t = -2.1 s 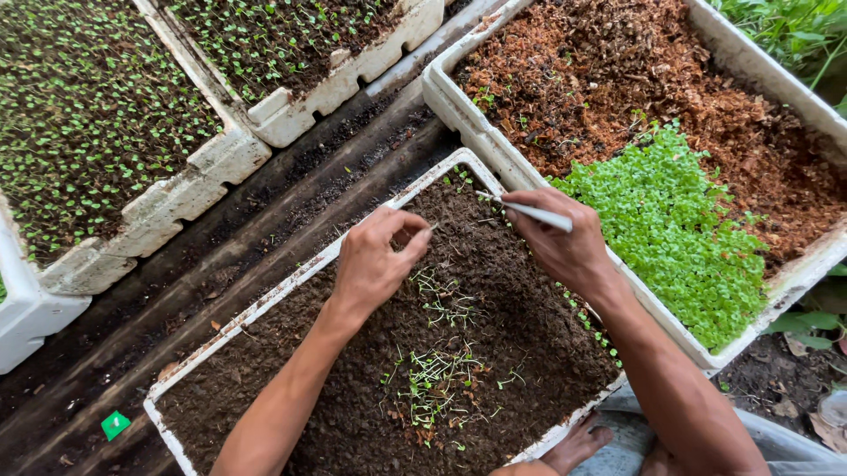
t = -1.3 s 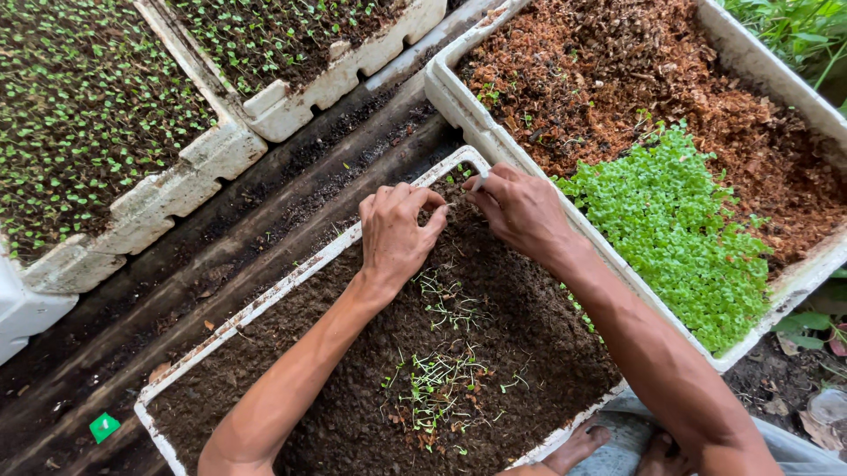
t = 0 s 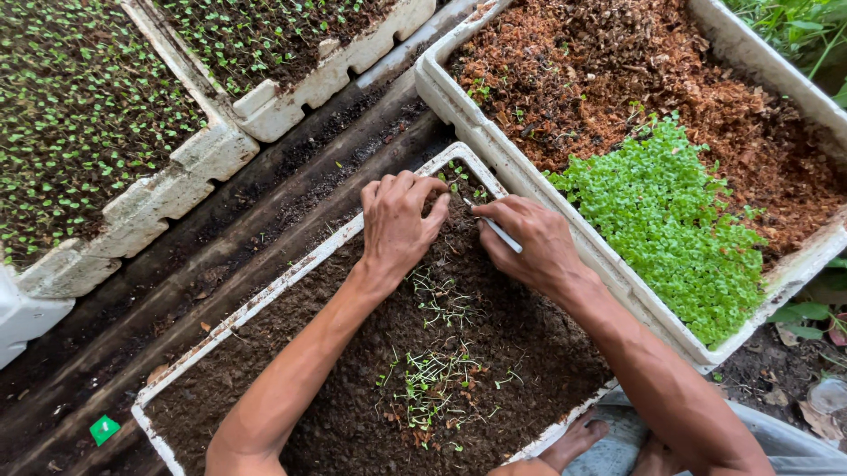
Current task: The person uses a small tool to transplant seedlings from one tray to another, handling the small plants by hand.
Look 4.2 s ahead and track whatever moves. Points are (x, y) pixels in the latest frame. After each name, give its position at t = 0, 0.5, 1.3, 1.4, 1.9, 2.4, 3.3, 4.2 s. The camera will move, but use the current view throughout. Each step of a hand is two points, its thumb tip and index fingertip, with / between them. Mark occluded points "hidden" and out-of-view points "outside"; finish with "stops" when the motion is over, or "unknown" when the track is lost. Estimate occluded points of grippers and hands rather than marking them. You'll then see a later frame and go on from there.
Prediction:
white pen-like transplanting tool: (495, 227) (490, 218) (534, 243) (534, 242) (527, 230) (494, 193) (527, 187) (509, 236)
left hand: (444, 198)/(443, 193) (454, 213)/(456, 207) (412, 277)/(407, 267) (412, 284)/(406, 275) (415, 240)/(409, 240) (413, 241)/(416, 236) (448, 211)/(444, 213) (448, 199)/(447, 198)
right hand: (480, 223)/(477, 213) (471, 216)/(471, 215) (512, 241)/(499, 230) (513, 241)/(499, 231) (510, 230)/(499, 215) (477, 200)/(476, 193) (511, 198)/(506, 192) (495, 235)/(488, 225)

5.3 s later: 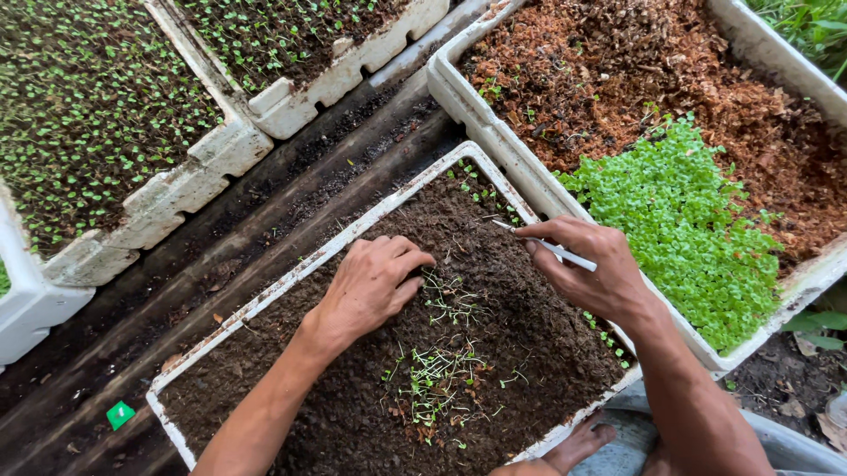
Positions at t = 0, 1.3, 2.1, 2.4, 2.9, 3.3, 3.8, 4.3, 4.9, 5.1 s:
white pen-like transplanting tool: (548, 246) (562, 248) (528, 208) (510, 195) (495, 204) (504, 194) (551, 242) (533, 250) (528, 247) (524, 234)
tiny green seedling: hidden (434, 242) hidden hidden (438, 231) (461, 219) (484, 214) hidden hidden hidden
left hand: (419, 279)/(428, 266) (417, 225)/(430, 222) (426, 252)/(428, 249) (424, 248)/(425, 249) (428, 237)/(426, 235) (451, 229)/(449, 226) (471, 219)/(470, 217) (474, 218)/(470, 217) (465, 205)/(464, 205) (469, 227)/(469, 223)
right hand: (526, 244)/(512, 234) (541, 245)/(529, 233) (507, 210)/(503, 202) (493, 203)/(497, 204) (487, 211)/(493, 214) (486, 206)/(492, 208) (533, 239)/(523, 225) (516, 250)/(508, 235) (512, 243)/(502, 232) (511, 227)/(502, 219)

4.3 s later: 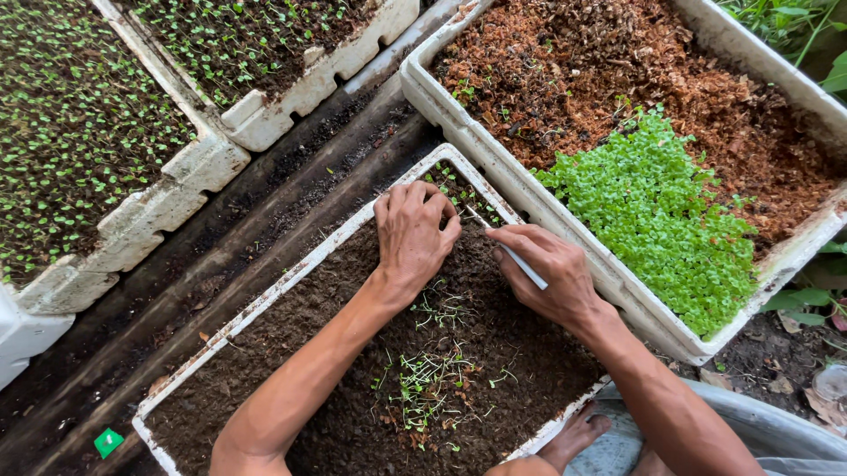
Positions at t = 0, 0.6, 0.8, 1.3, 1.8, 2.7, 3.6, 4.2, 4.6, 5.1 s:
white pen-like transplanting tool: (510, 250) (505, 247) (501, 234) (512, 238) (536, 252) (510, 215) (487, 212) (521, 258) (517, 257) (509, 249)
left hand: (452, 220)/(448, 220) (442, 208)/(441, 208) (447, 230)/(447, 226) (456, 234)/(460, 222) (400, 247)/(415, 245) (420, 242)/(422, 237) (425, 236)/(425, 231) (465, 225)/(462, 222) (468, 224)/(464, 221) (456, 237)/(458, 233)
right hand: (494, 251)/(485, 236) (489, 244)/(480, 233) (487, 228)/(479, 220) (495, 234)/(482, 224) (517, 250)/(502, 236) (494, 221)/(490, 212) (476, 219)/(472, 214) (503, 259)/(495, 243) (499, 256)/(493, 244) (494, 246)/(489, 245)

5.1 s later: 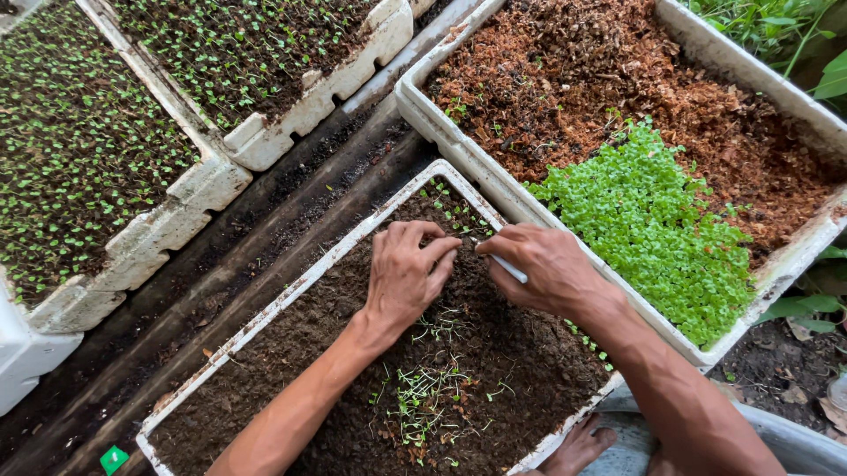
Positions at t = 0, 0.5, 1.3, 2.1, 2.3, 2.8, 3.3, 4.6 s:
white pen-like transplanting tool: (502, 262) (503, 261) (554, 264) (497, 237) (488, 234) (530, 278) (523, 276) (575, 307)
left hand: (450, 251)/(453, 247) (445, 247)/(452, 243) (428, 288)/(422, 282) (459, 252)/(458, 246) (461, 250)/(460, 244) (466, 247)/(465, 246) (461, 246)/(464, 239) (404, 301)/(407, 295)
right hand: (487, 259)/(483, 259) (487, 262)/(489, 264) (539, 280)/(526, 254) (488, 243)/(487, 236) (483, 241)/(479, 234) (510, 275)/(499, 262) (506, 273)/(498, 265) (548, 307)/(534, 292)

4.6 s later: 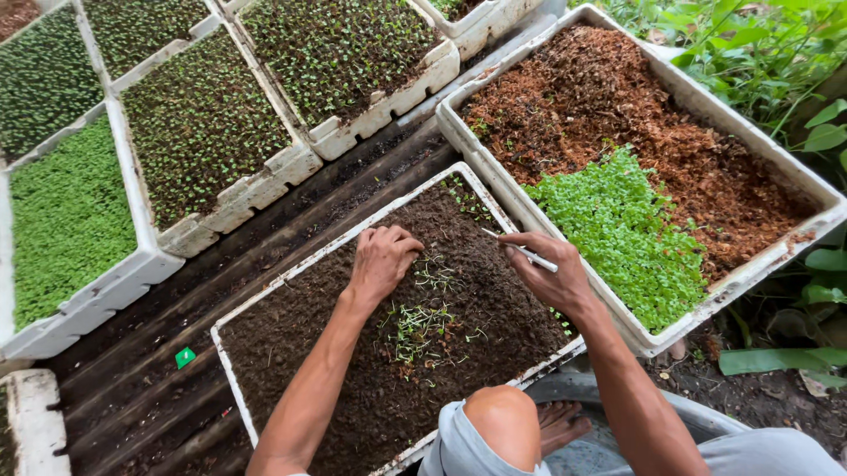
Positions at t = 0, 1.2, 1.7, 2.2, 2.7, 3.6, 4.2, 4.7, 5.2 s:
white pen-like transplanting tool: (524, 253) (478, 213) (522, 228) (502, 252) (500, 248) (516, 229) (486, 216) (524, 223) (514, 258)
left hand: (414, 256)/(417, 252) (454, 226)/(454, 226) (472, 231)/(469, 228) (473, 230)/(468, 228) (458, 233)/(459, 227) (440, 267)/(441, 265) (430, 252)/(429, 249) (463, 237)/(464, 234) (477, 237)/(472, 233)
right hand: (505, 250)/(497, 239) (477, 227)/(483, 222) (503, 229)/(499, 223) (492, 250)/(486, 240) (489, 244)/(487, 239) (504, 235)/(502, 230) (483, 227)/(489, 225) (505, 229)/(504, 226) (499, 254)/(493, 243)

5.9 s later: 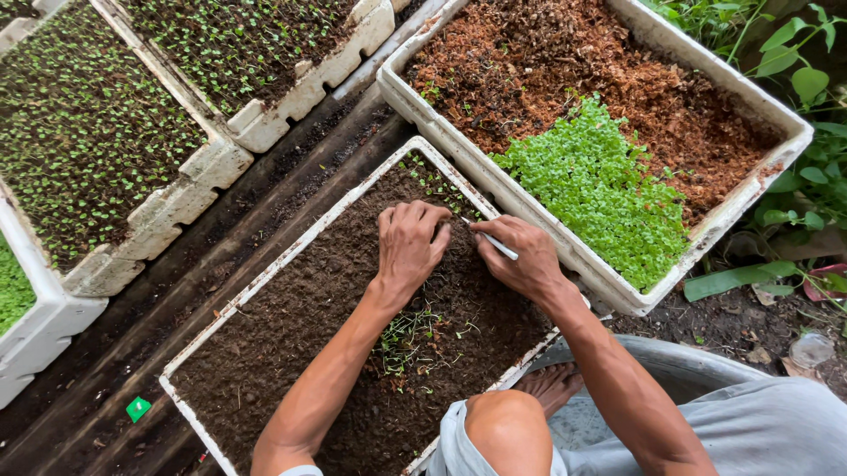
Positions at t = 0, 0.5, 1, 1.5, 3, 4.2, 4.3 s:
white pen-like transplanting tool: (492, 241) (499, 240) (505, 242) (504, 242) (512, 258) (661, 250) (674, 249)
left hand: (444, 227)/(447, 219) (448, 217)/(456, 206) (445, 216)/(453, 202) (443, 215)/(454, 189) (475, 249)/(475, 223) (390, 266)/(392, 259) (389, 266)/(389, 262)

